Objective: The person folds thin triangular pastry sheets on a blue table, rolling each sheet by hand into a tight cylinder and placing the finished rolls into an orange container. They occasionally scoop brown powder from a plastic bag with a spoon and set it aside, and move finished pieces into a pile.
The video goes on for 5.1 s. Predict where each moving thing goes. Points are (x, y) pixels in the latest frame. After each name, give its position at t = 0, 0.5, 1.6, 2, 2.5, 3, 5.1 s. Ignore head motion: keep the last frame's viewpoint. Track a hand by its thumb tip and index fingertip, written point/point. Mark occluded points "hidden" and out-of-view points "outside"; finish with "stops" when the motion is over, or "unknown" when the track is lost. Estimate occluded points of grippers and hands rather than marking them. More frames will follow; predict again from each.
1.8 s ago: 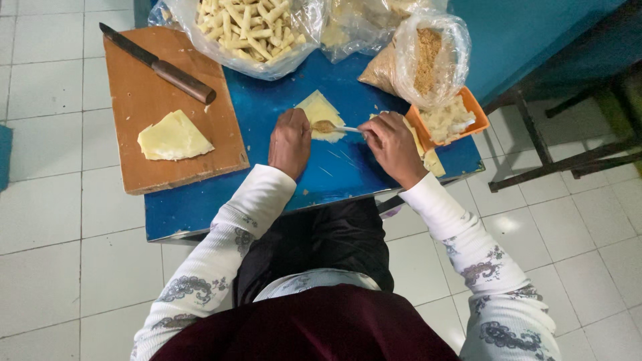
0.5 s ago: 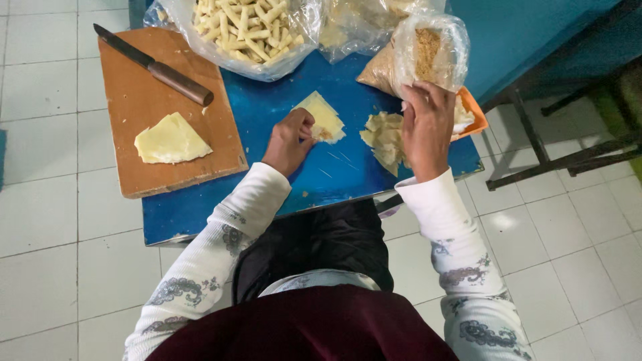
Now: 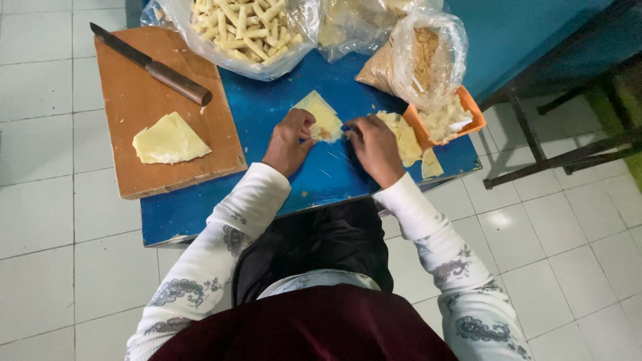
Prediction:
thin triangular pastry sheet: (319, 117) (320, 117) (318, 124) (318, 121) (317, 127) (320, 123) (295, 26)
left hand: (320, 140)/(315, 119) (322, 140)/(319, 117) (320, 130)/(318, 122) (320, 117)/(317, 117) (323, 128)/(317, 124) (328, 122)/(324, 118) (311, 118)/(300, 106)
right hand: (347, 130)/(346, 122) (339, 126)/(343, 122) (322, 116)/(325, 113) (319, 118)/(324, 115) (318, 127)/(318, 120) (322, 124)/(322, 118) (327, 15)/outside

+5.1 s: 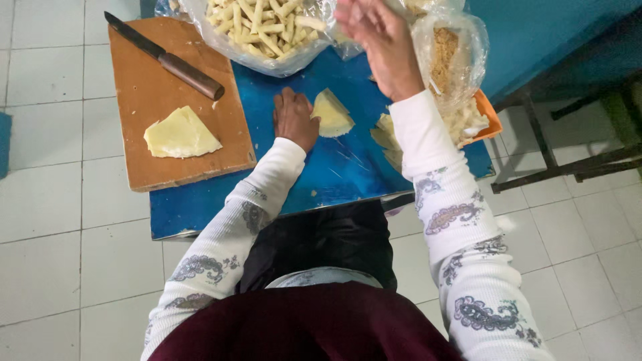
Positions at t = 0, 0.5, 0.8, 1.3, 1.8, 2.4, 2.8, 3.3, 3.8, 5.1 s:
white plastic spoon: (434, 86) (431, 85) (434, 77) (440, 96) (454, 89) (345, 165) (345, 165) (371, 148) hidden (443, 102)
thin triangular pastry sheet: (331, 114) (341, 112) (339, 150) (326, 160) stops
left hand: (322, 116)/(311, 103) (341, 100)/(334, 96) (334, 139)/(324, 132) (309, 167)/(307, 139) (306, 176)/(299, 153) (309, 177)/(306, 157) (311, 172)/(306, 153) (312, 170)/(307, 149) (319, 172)/(312, 152) (321, 183)/(320, 161)
right hand: (345, 12)/outside (435, 87)/(442, 83) (442, 79)/(443, 73) (463, 107)/(460, 102) (479, 109)/(474, 103) (377, 166)/(373, 161) (379, 166)/(373, 159) (411, 152)/(406, 145) (445, 98)/(446, 80) (346, 171)/(345, 162)

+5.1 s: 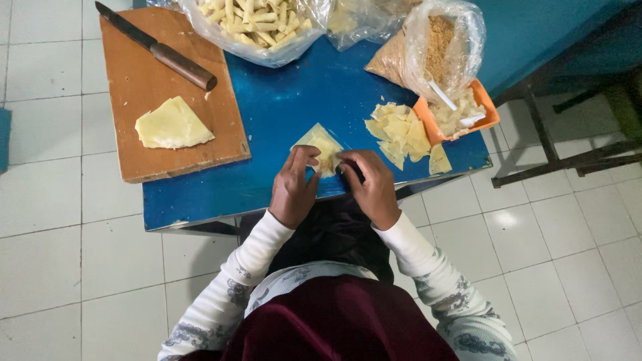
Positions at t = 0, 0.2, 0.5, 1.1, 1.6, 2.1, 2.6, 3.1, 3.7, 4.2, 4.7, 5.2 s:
white plastic spoon: (439, 92) (439, 92) (439, 92) (439, 92) (439, 92) (439, 92) (439, 92) (439, 92) (439, 92) (439, 92) (439, 92) (447, 75)
thin triangular pastry sheet: (323, 152) (324, 153) (323, 154) (323, 159) (323, 155) (324, 158) (322, 158) (322, 153) (323, 137) (337, 114) hidden hidden
left hand: (317, 176)/(316, 154) (319, 177)/(316, 154) (325, 183)/(320, 153) (323, 178)/(320, 162) (316, 153)/(316, 155) (323, 163)/(317, 160) (318, 153)/(315, 155) (317, 159)/(312, 152) (308, 160)/(307, 145) stops
right hand: (342, 164)/(341, 155) (342, 168)/(336, 155) (337, 171)/(335, 165) (337, 163)/(336, 158) (333, 161)/(328, 153) (329, 166)/(330, 158) (325, 161)/(325, 154) (337, 164)/(326, 149) (331, 139)/(312, 118) (332, 102)/(328, 97) (450, 47)/(447, 45) (455, 86)/(454, 81)

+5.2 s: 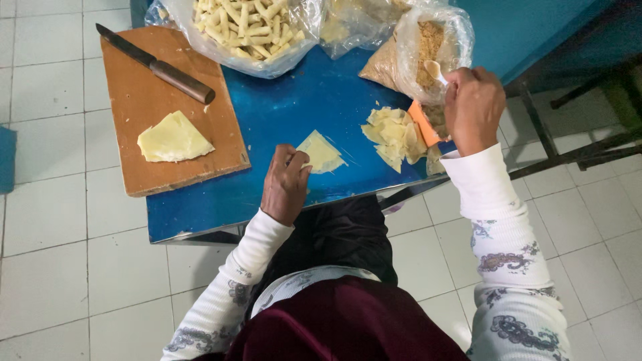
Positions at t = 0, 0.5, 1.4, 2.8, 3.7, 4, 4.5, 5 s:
white plastic spoon: (440, 77) (431, 88) (333, 157) (427, 77) stops
left hand: (309, 168)/(305, 162) (307, 169)/(303, 162) (300, 166)/(296, 166) (317, 176)/(312, 156) (328, 175)/(329, 151) (325, 177)/(318, 153) (314, 152)/(314, 151) (320, 154)/(314, 154)
right hand: (449, 87)/(447, 82) (439, 87)/(436, 81) (350, 157)/(347, 153) (345, 162)/(350, 153) (337, 159)/(335, 151) (337, 167)/(332, 160) (327, 152)/(325, 147) (324, 161)/(326, 154)

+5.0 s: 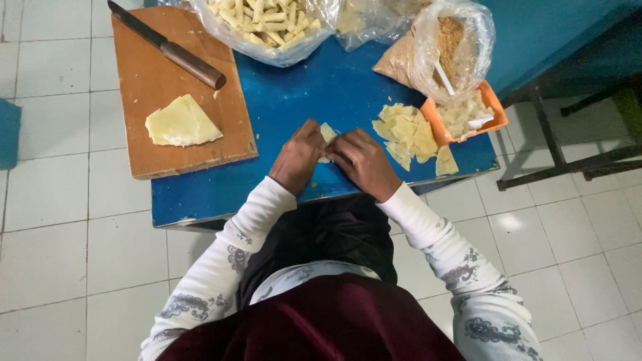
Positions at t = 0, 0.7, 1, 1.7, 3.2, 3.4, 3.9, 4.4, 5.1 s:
white plastic spoon: (442, 75) (442, 75) (442, 75) (442, 75) (438, 69) (441, 78) (456, 78) (453, 85) (458, 84)
thin triangular pastry sheet: (326, 148) (324, 144) (321, 142) (327, 131) hidden hidden hidden hidden hidden
left hand: (327, 148)/(321, 147) (316, 140)/(315, 139) (310, 149)/(302, 138) (312, 151)/(304, 142) (309, 163)/(306, 154) (308, 164)/(305, 152) stops
right hand: (330, 155)/(333, 148) (331, 149)/(331, 142) (339, 156)/(333, 136) (333, 134)/(330, 129) (448, 72)/(454, 73) (453, 81)/(455, 83) (471, 88)/(473, 86) (470, 92)/(471, 93) (476, 95)/(477, 92)

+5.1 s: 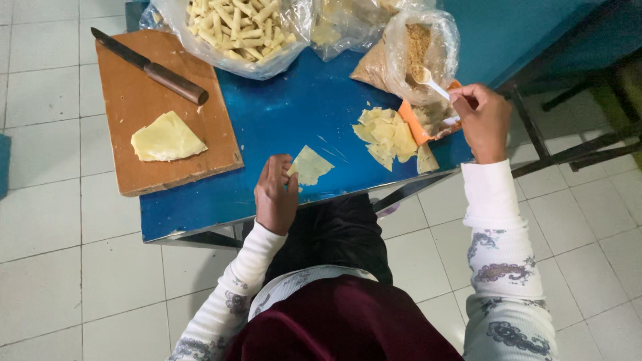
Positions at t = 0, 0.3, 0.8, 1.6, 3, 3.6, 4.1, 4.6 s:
white plastic spoon: (434, 85) (367, 133) (324, 167) (430, 83) (420, 70) stops
left hand: (294, 175)/(288, 159) (295, 176)/(286, 159) (299, 173)/(292, 155) (307, 187)/(300, 160) (305, 174)/(307, 169) (311, 181)/(307, 168) (311, 168)/(308, 165) (312, 169)/(306, 161)
right hand: (453, 95)/(454, 92) (396, 140)/(393, 136) (352, 172)/(352, 169) (448, 100)/(448, 96) (323, 170)/(321, 164) (318, 175)/(320, 166) (318, 169)/(319, 163) (317, 167)/(318, 160)

